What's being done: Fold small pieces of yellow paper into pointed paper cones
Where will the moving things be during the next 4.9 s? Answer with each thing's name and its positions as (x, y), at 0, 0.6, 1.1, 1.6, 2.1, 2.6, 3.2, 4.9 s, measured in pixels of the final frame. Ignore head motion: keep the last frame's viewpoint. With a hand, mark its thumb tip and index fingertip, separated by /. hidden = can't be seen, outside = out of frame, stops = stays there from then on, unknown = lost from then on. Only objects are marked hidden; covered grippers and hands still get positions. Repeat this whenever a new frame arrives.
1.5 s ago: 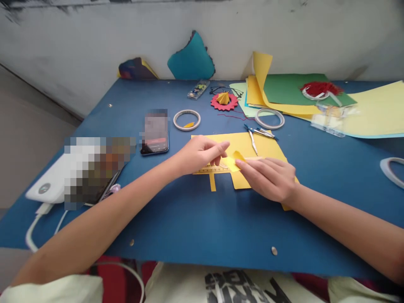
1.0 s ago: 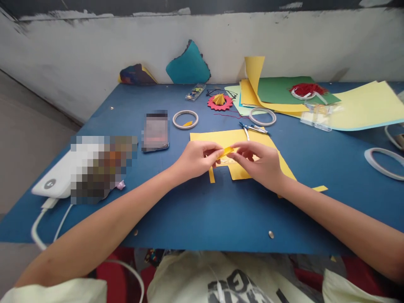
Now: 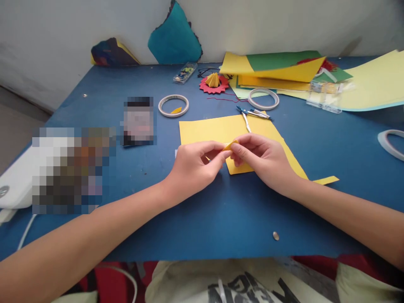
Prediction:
small yellow paper piece: (230, 147) (231, 152) (231, 154) (232, 152) (232, 156) (230, 148) (219, 141) (215, 139)
left hand: (233, 155)/(230, 154) (232, 156)/(234, 163) (232, 160)/(232, 171) (233, 159)/(234, 168) (233, 163)/(228, 175) (231, 156)/(225, 169) (218, 145)/(213, 158) (215, 145)/(213, 158)
right hand: (230, 149)/(232, 150) (231, 148)/(232, 153) (230, 151)/(232, 156) (231, 149)/(233, 159) (232, 152)/(234, 160) (231, 153)/(245, 167) (282, 135)/(293, 137) unknown

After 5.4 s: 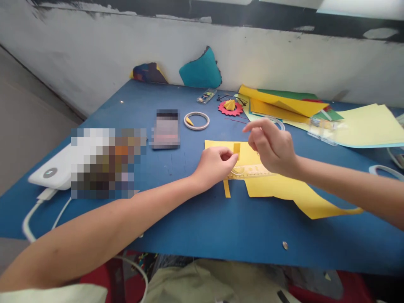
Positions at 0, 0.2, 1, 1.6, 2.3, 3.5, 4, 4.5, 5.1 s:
small yellow paper piece: (237, 151) (235, 152) (244, 156) (247, 159) (242, 160) (248, 157) stops
left hand: (238, 155)/(233, 165) (237, 156)/(233, 164) (250, 164)/(234, 170) (245, 157)/(237, 166) (242, 159)/(242, 161) (245, 160)/(247, 168) (246, 161)/(246, 163) (244, 161)/(246, 165) (244, 161)/(243, 166)
right hand: (253, 130)/(243, 133) (234, 116)/(225, 123) (240, 168)/(241, 145) (241, 170)/(245, 153) (242, 171)/(244, 160) (246, 159)/(249, 160) stops

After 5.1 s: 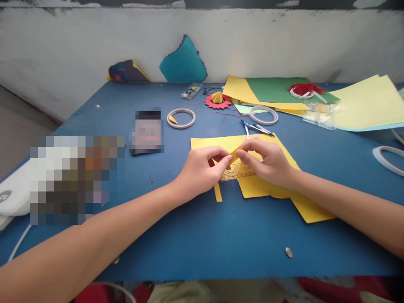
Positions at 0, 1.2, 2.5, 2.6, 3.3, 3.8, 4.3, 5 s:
left hand: (233, 158)/(233, 164) (235, 164)/(236, 171) (234, 162)/(227, 173) (233, 161)/(227, 173) (234, 162)/(232, 168) (233, 159)/(232, 165) stops
right hand: (238, 153)/(241, 158) (237, 157)/(254, 168) (238, 159)/(241, 167) (237, 158)/(245, 168) (238, 156)/(250, 167) (235, 161)/(246, 168) (237, 159)/(246, 169) (237, 158)/(249, 167)

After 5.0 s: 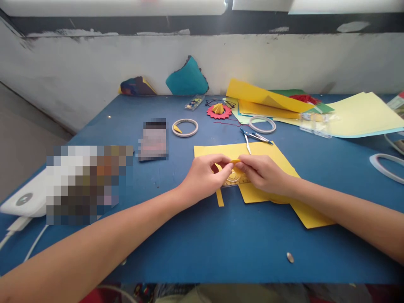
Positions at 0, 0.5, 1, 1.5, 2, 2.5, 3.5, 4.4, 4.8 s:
left hand: (233, 166)/(234, 170) (234, 172)/(234, 179) (230, 166)/(229, 173) (236, 169)/(229, 176) (238, 167)/(227, 172) (234, 163)/(225, 168) (232, 161)/(230, 162) (233, 159)/(233, 160) (233, 157)/(233, 159)
right hand: (238, 164)/(249, 173) (238, 167)/(247, 176) (233, 176)/(246, 173) (233, 178)/(241, 181) (233, 177)/(240, 180) (240, 163)/(243, 171) (240, 162)/(238, 156) (237, 166)/(239, 167) (236, 168)/(240, 167)

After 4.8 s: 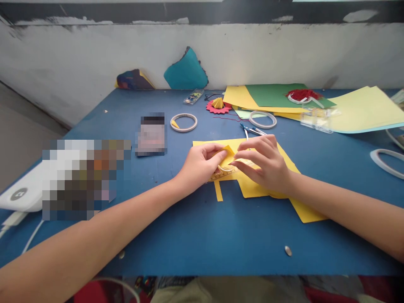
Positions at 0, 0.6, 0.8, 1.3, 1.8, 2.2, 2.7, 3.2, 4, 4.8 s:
small yellow paper piece: (228, 155) (230, 154) (232, 153) (230, 156) (231, 155) (231, 156) (232, 156) (232, 158) (236, 160) (237, 159)
left hand: (232, 152)/(232, 154) (241, 159)/(236, 154) (233, 156)/(233, 155) (234, 156)/(231, 161) (235, 156)/(234, 160) (232, 157)/(234, 160) (234, 158)/(235, 159) (233, 158)/(234, 160) (233, 163)/(238, 163) (231, 164)/(235, 166)
right hand: (235, 163)/(239, 161) (240, 155)/(240, 157) (237, 158)/(237, 153) (236, 160)/(237, 159) (238, 158)/(238, 159) (237, 158)/(237, 160) (238, 159)/(236, 161) (238, 160)/(237, 162) (241, 159)/(241, 160) (242, 157)/(240, 159)

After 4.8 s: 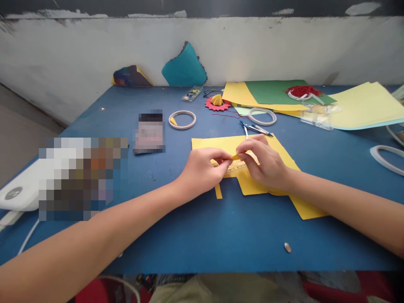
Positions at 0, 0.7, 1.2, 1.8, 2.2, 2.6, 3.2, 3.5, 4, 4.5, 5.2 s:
left hand: (230, 162)/(234, 163) (232, 161)/(233, 164) (231, 162)/(234, 162) (232, 159)/(230, 163) (230, 160)/(229, 160) (233, 159)/(233, 159) (227, 160)/(232, 155) (232, 160)/(231, 155) (231, 159)/(232, 162) stops
right hand: (242, 154)/(239, 156) (240, 154)/(239, 157) (238, 156)/(240, 158) (240, 153)/(242, 157) (241, 151)/(242, 154) stops

